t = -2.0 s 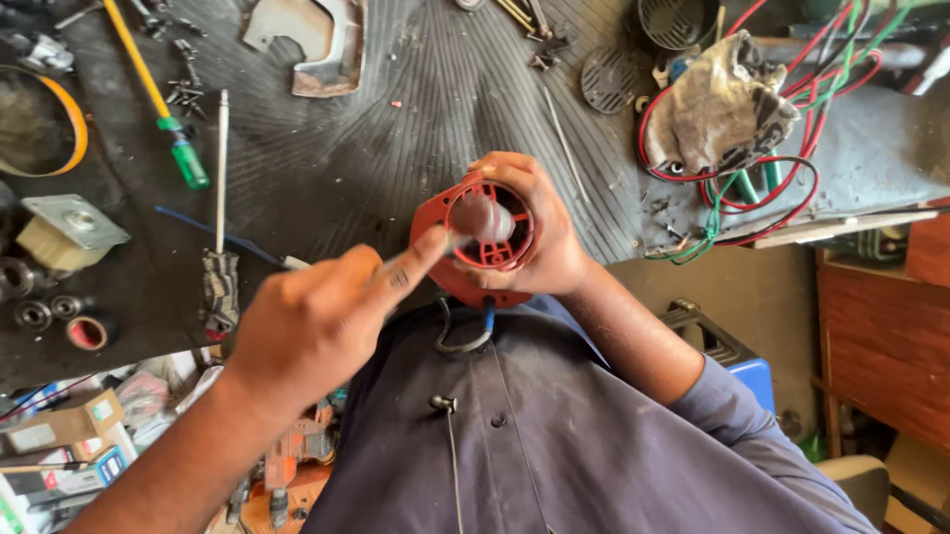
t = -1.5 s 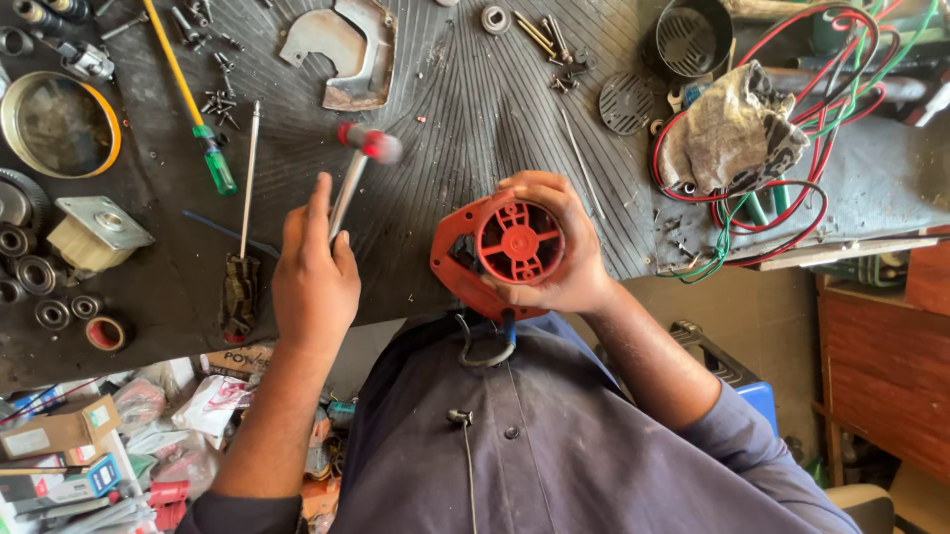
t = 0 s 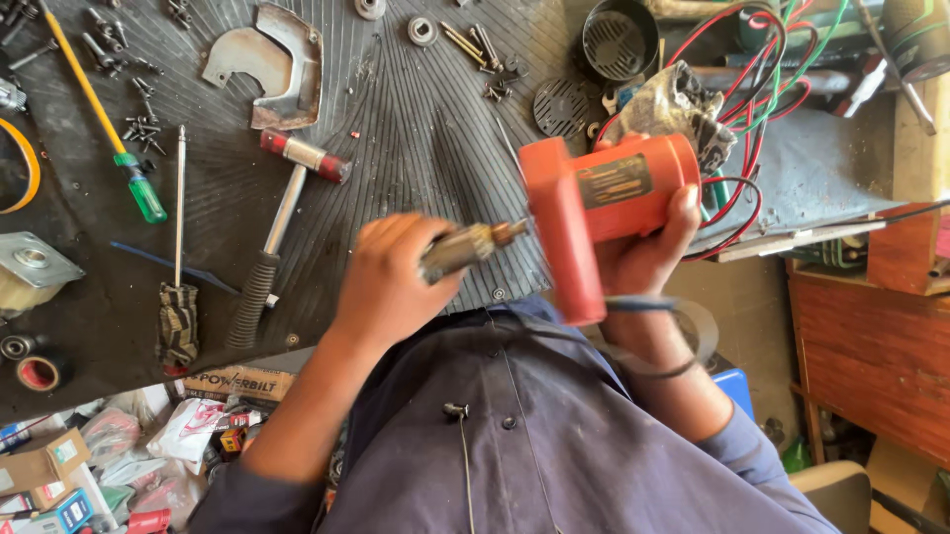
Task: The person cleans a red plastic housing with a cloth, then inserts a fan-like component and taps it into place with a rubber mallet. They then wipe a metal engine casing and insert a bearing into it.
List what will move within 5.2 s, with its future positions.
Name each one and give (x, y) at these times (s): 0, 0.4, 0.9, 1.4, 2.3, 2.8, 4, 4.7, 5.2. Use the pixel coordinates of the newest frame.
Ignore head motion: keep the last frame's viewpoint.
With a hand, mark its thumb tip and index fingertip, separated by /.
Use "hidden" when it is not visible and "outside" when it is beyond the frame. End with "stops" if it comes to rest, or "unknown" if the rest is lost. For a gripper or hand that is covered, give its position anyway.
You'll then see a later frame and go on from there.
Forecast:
red plastic motor housing: (597, 205) (517, 302) (500, 232) (525, 263) (516, 280) (449, 366) (472, 382) (508, 297) (510, 257)
motor armature with fan: (460, 249) (359, 274) (379, 247) (394, 263) (358, 192) stops
left hand: (461, 274)/(450, 235) (357, 300)/(332, 256) (394, 282)/(399, 233) (400, 294)/(407, 238) (470, 331)/(444, 234) (416, 373)/(386, 321) (544, 342)/(393, 375) (499, 328)/(449, 292) (387, 289)/(368, 251)
right hand: (697, 192)/(635, 137) (466, 308)/(453, 278) (595, 201)/(572, 224) (601, 245)/(575, 227) (603, 313)/(559, 313) (557, 407)/(499, 408) (588, 396)/(524, 416) (554, 290)/(533, 248) (546, 240)/(543, 221)

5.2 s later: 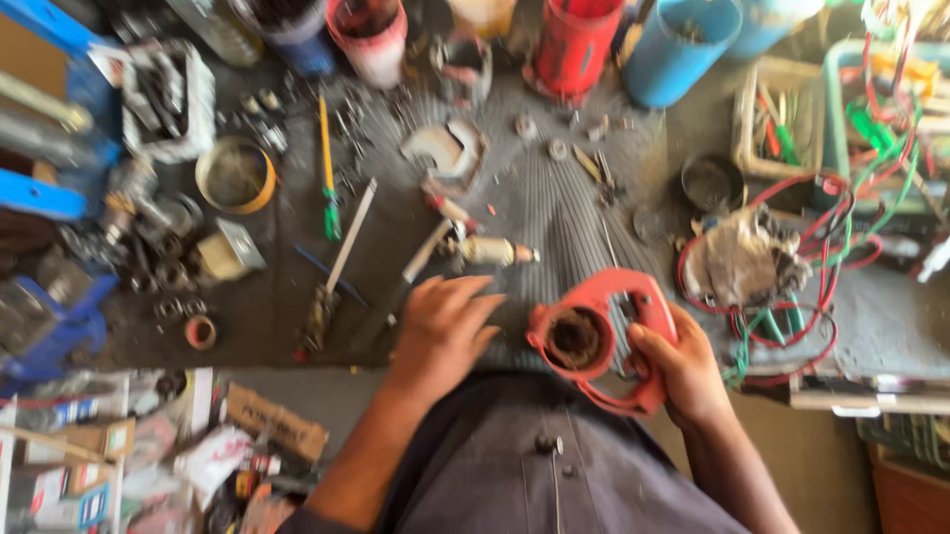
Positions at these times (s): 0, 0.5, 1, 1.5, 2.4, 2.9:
red plastic motor housing: (598, 338) (606, 335) (601, 337) (618, 337) (593, 292) (600, 329)
left hand: (494, 336)/(493, 298) (343, 294)/(320, 277) (504, 307)/(505, 282) (635, 305)/(628, 250) (625, 246)/(615, 235) (593, 263)/(582, 254)
right hand: (634, 329)/(632, 313) (659, 323)/(692, 294) (679, 337)/(698, 310) (626, 334)/(655, 279) outside outside

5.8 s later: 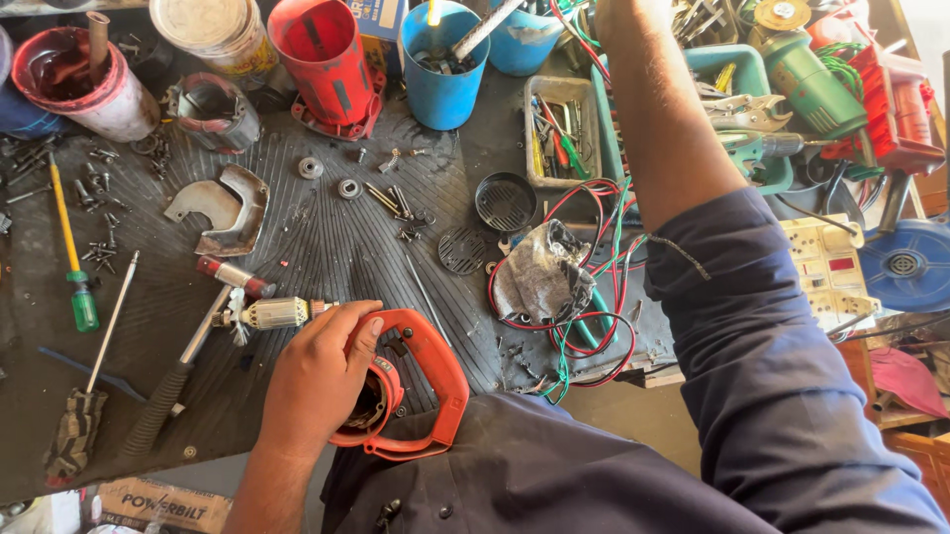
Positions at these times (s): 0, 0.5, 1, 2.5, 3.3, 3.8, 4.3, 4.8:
left hand: (378, 320)/(373, 306) (377, 321)/(372, 308) (373, 322)/(371, 308) (304, 412)/(312, 389) (336, 416)/(334, 411) (348, 414)/(345, 411) (343, 416)/(339, 412) (314, 408)/(312, 400)

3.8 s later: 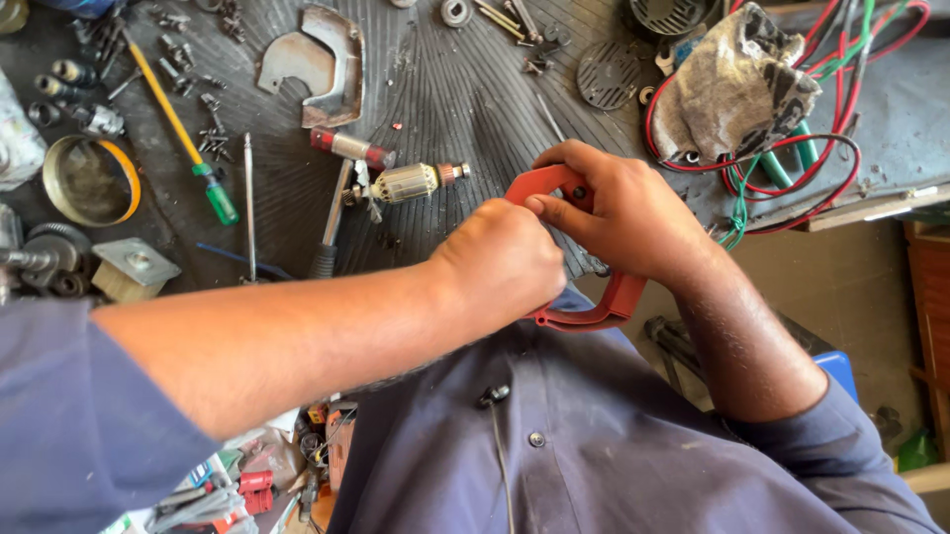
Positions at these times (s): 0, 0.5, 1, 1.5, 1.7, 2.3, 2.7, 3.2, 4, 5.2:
red plastic motor housing: (579, 249) (582, 255) (566, 252) (595, 238) (586, 257) (559, 236) (603, 205) (634, 240) (552, 231) (642, 170)
small green screwdriver: hidden hidden hidden (403, 211) (423, 201) (444, 198) stops
left hand: (514, 274)/(509, 271) (516, 276)/(510, 272) (491, 269)/(486, 261) (369, 265)/(387, 231) (422, 275)/(421, 226) (428, 293)/(435, 264) (454, 313)/(456, 286) (467, 308)/(467, 279) (440, 264)/(441, 243) (443, 320)/(450, 303)
right hand: (535, 206)/(541, 171) (536, 211)/(547, 173) (544, 205)/(559, 166) (624, 178)/(609, 179) (625, 218)/(599, 219) (545, 331)/(540, 297) (601, 265)/(606, 227) (666, 289)/(652, 246) (542, 313)/(531, 292) (698, 175)/(672, 171)

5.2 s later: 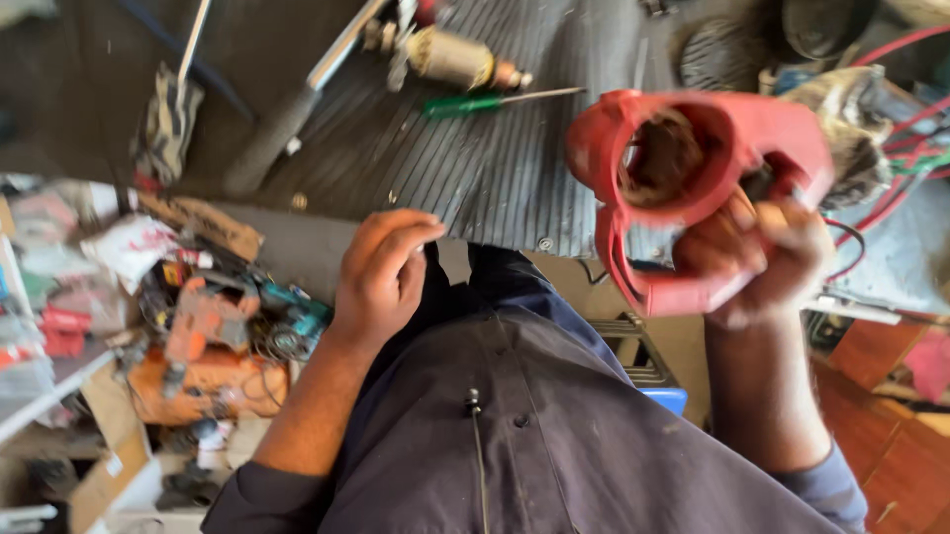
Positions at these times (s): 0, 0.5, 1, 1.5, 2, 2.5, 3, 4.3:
motor armature with fan: (450, 58) (450, 58) (450, 58) (450, 58) (450, 58) (450, 58) (450, 58) (402, 212)
small dark bearing cap: hidden hidden (415, 229) (415, 229) (417, 235) (443, 255) (513, 313) (533, 229)
left hand: (415, 243)/(436, 228) (378, 363)/(380, 352) (410, 348)/(436, 325) (470, 376)/(453, 366) (458, 383)/(447, 378) (410, 344)/(405, 338) (412, 312)/(405, 293) (355, 238)/(362, 166)
right hand: (770, 216)/(744, 198) (655, 313)/(701, 298) (393, 357)/(383, 337) (437, 245)/(436, 237) (406, 234)/(404, 227) (408, 314)/(396, 300) (530, 316)/(517, 292) (532, 252)/(538, 214)

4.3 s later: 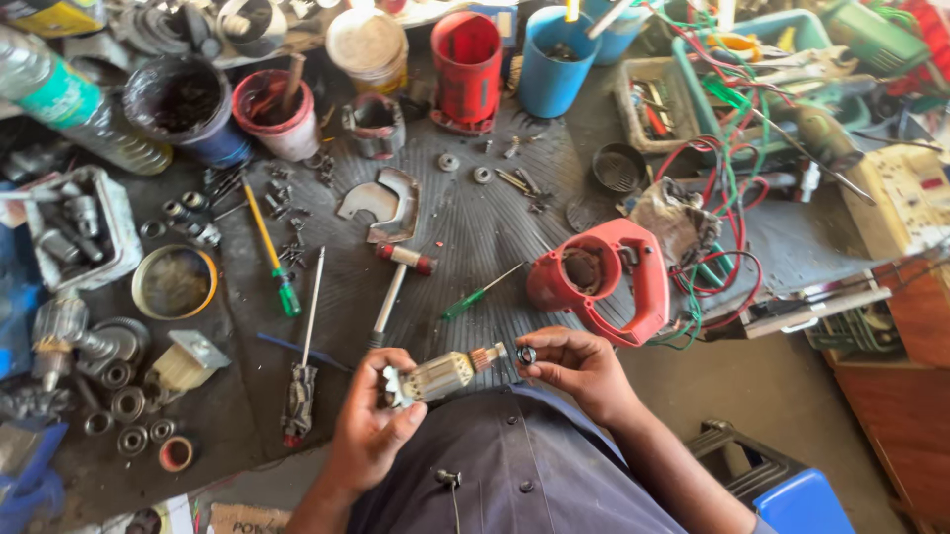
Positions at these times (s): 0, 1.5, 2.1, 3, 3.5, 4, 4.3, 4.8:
motor armature with fan: (441, 377) (446, 400) (434, 347) (480, 260) stops
small dark bearing cap: (527, 355) (513, 385) (478, 318) (502, 226) stops
left hand: (420, 407)/(408, 362) (423, 430)/(415, 388) (433, 373)/(413, 344) (495, 355)/(499, 327) (561, 426)/(577, 418) (730, 413)/(745, 409) (653, 406)/(664, 398) (564, 380)/(571, 365)
right hand: (536, 370)/(525, 345) (520, 391)/(509, 374) (520, 394)/(527, 327) (613, 426)/(613, 422) (650, 417)/(650, 394) (763, 423)/(760, 414) (751, 371)/(745, 368) (647, 306)/(622, 305)

